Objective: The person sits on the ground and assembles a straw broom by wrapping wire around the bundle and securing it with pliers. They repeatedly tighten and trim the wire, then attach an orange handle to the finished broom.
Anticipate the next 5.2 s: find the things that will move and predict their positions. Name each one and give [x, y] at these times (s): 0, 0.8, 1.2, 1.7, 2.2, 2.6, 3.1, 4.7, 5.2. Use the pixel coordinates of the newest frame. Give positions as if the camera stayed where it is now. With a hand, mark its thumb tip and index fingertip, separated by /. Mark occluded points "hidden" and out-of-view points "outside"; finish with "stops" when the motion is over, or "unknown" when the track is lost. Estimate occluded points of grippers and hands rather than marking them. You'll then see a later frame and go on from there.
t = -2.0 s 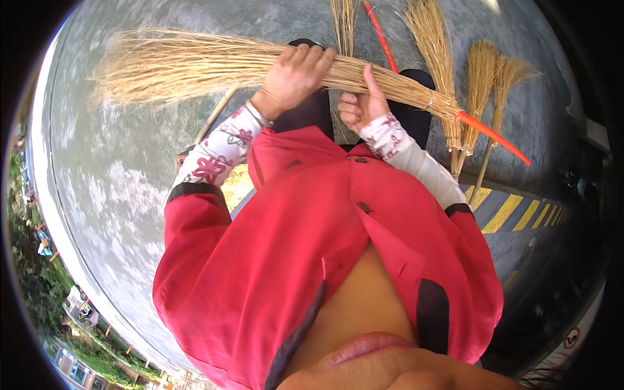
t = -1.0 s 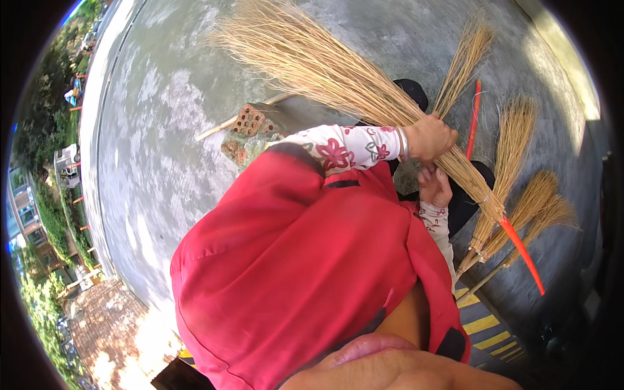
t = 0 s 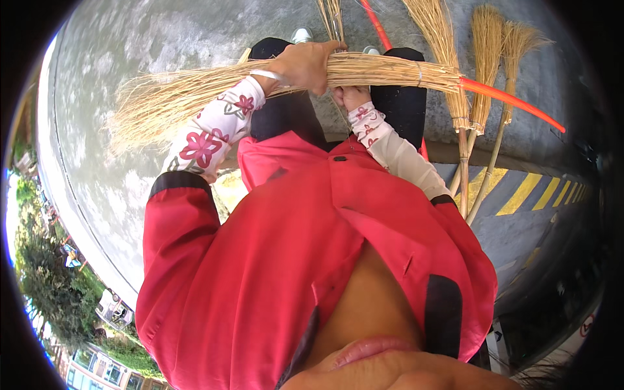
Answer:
straw broom with orange handle: [288, 74] [293, 71] [285, 73] [279, 76] [279, 80] [285, 89] [287, 93] [290, 84] [292, 71]
thin metal binding wire: [333, 97] [335, 97] [334, 105] [340, 91] [347, 73] [349, 82] [350, 92] hidden [348, 68]
left hand: [318, 86]/[340, 50] [320, 84]/[337, 51] [319, 84]/[332, 59] [325, 73]/[327, 62] [331, 75]/[333, 68] [351, 105]/[337, 77] [355, 106]/[337, 81] [362, 96]/[344, 69] [360, 83]/[344, 62]
right hand: [337, 71]/[335, 63] [337, 77]/[334, 70] [349, 100]/[338, 102] [326, 113]/[320, 123] [364, 75]/[361, 73] [353, 67]/[364, 73] [449, 8]/[453, 26] [342, 59]/[347, 61] [345, 93]/[348, 83]

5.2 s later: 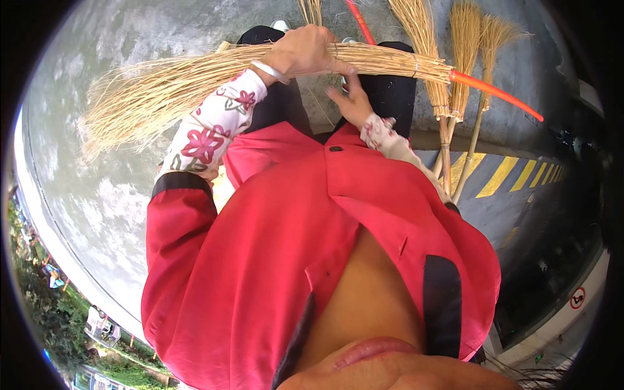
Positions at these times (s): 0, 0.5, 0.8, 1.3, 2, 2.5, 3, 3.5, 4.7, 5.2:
straw broom with orange handle: [278, 58] [276, 57] [266, 62] [273, 62] [270, 61] [268, 60] [267, 58] [248, 62] [290, 30] [251, 41]
thin metal binding wire: [336, 56] [327, 72] [328, 74] hidden hidden [339, 54] [339, 54] hidden hidden hidden
left hand: [349, 71]/[331, 50] [346, 64]/[333, 40] [350, 67]/[343, 32] [337, 70]/[356, 29] [340, 69]/[348, 27] [343, 64]/[341, 31] [343, 62]/[339, 38] [337, 56]/[330, 39] [321, 32]/[322, 11] [330, 32]/[325, 11]
right hand: [330, 81]/[333, 71] [328, 72]/[323, 77] [329, 74]/[318, 77] [351, 48]/[333, 72] [346, 71]/[356, 58] [342, 54]/[347, 50] [338, 50]/[350, 61] [409, 144]/[411, 143] [391, 168]/[396, 156] [430, 128]/[427, 111]

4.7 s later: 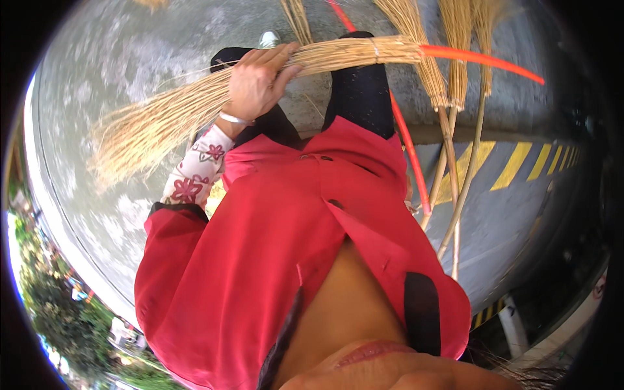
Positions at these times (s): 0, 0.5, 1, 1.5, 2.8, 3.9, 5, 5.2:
straw broom with orange handle: [268, 70] [238, 82] [238, 78] [242, 78] [236, 71] [244, 76] stops
red and black pliers: hidden [432, 122] [372, 50] [357, 47] [325, 83] [340, 99] [356, 73] [348, 86]
thin metal binding wire: hidden hidden hidden hidden [294, 61] [308, 68] stops
left hand: [298, 67]/[296, 44] [306, 65]/[299, 43] [313, 63]/[306, 42] [316, 63]/[306, 41] [292, 51]/[290, 48] [311, 74]/[298, 52] [312, 67]/[307, 47] [309, 64]/[305, 48]
right hand: [393, 182]/[398, 170] [422, 145]/[418, 128] [392, 60]/[378, 43] [367, 64]/[379, 45] [327, 84]/[334, 111] [340, 108]/[341, 110] [350, 86]/[369, 94] [350, 84]/[357, 105]

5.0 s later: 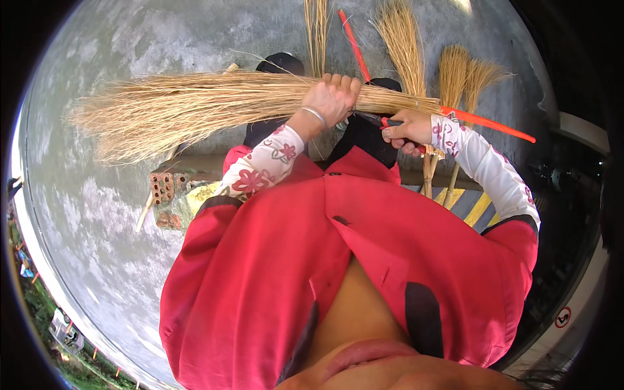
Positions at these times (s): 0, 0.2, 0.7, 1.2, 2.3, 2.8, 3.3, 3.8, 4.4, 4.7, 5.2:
straw broom with orange handle: [288, 95] [285, 98] [272, 103] [263, 98] [263, 100] [264, 101] [266, 91] [271, 92] [271, 80] stops
red and black pliers: [386, 123] [379, 132] [361, 140] [363, 142] [363, 143] [360, 142] [364, 143] [358, 147] [351, 150] [354, 147] [343, 145]
thin metal binding wire: [350, 109] [350, 109] [348, 106] [344, 100] [350, 102] [351, 102] [351, 101] [353, 100] [355, 102] [359, 98] [353, 94]
left hand: [345, 106]/[350, 88] [344, 103]/[348, 89] [338, 113]/[353, 72] [324, 107]/[334, 85] [326, 102]/[339, 85] [327, 105]/[341, 87] [330, 105]/[345, 83] [333, 109]/[344, 84] [347, 167]/[341, 159] [349, 167]/[342, 164] [333, 166]/[329, 151]
right hand: [380, 132]/[391, 142] [382, 131]/[383, 148] [373, 138]/[368, 153] [355, 161]/[368, 143] [368, 147]/[363, 158] [370, 143]/[352, 155] [366, 152]/[354, 150] [355, 165]/[345, 148] [350, 159]/[342, 150] [350, 160]/[343, 145] [344, 155]/[338, 152]

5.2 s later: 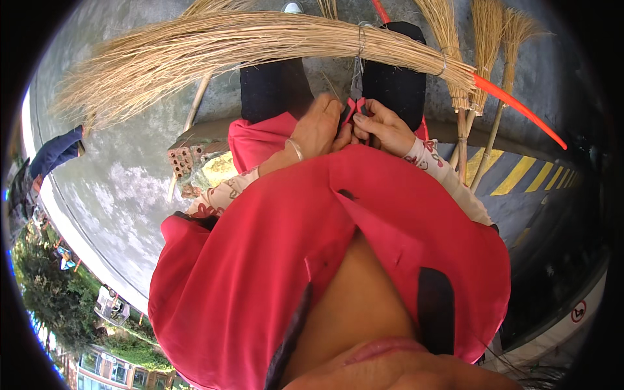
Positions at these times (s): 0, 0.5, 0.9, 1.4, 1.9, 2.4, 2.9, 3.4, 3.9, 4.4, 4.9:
straw broom with orange handle: [288, 36] [297, 8] [274, 22] [285, 74] [296, 42] [285, 59] [286, 60] [283, 58] [278, 35] [287, 48] [292, 43]
red and black pliers: [356, 102] [363, 100] [415, 111] [445, 109] [404, 114] [379, 93] [380, 88] [389, 83] [380, 84] [374, 94] [388, 97]
thin metal binding wire: [361, 42] [361, 8] outside [347, 87] [372, 61] [363, 52] [364, 53] [366, 51] [362, 45] [362, 50] [369, 48]
left hand: [345, 127]/[340, 109] [339, 30]/outside [314, 13]/outside [314, 89]/[315, 49] [327, 55]/[332, 43] [325, 58]/[322, 46] [335, 74]/[334, 40] [330, 70]/[340, 43] [324, 53]/[336, 32] [332, 52]/[346, 27] [344, 63]/[358, 33]
right hand: [357, 114]/[351, 109] [367, 111]/[362, 111] [407, 133]/[380, 112] [434, 132]/[410, 84] [398, 128]/[382, 121] [379, 98]/[351, 96] [377, 91]/[366, 101] [386, 92]/[383, 97] [383, 85]/[383, 105] [387, 92]/[376, 106] [381, 114]/[397, 93]

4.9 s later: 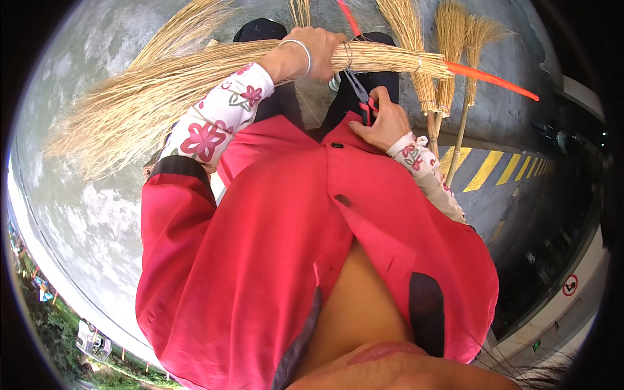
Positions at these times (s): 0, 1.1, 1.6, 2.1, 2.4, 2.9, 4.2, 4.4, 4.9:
straw broom with orange handle: [265, 59] [268, 75] [270, 73] [259, 73] [260, 70] [265, 71] [262, 79] [264, 86] [258, 81]
red and black pliers: [366, 101] [372, 101] [360, 94] [352, 103] [354, 103] [372, 99] [372, 101] [372, 103] [359, 108]
thin metal binding wire: [348, 57] [354, 57] [350, 54] [340, 61] [343, 57] [344, 60] [342, 68] [344, 74] [342, 69]
left hand: [325, 71]/[338, 43] [339, 77]/[332, 56] [334, 66]/[332, 43] [321, 68]/[330, 46] [318, 70]/[324, 49] [322, 67]/[324, 49] [313, 77]/[317, 59] [318, 76]/[321, 67] [318, 76]/[324, 58]
right hand: [360, 118]/[374, 98] [357, 103]/[362, 118] [358, 87]/[356, 109] [363, 96]/[364, 119] [351, 101]/[343, 112] [365, 113]/[376, 105] [371, 86]/[372, 109] [372, 91]/[374, 112] [360, 105]/[353, 123]

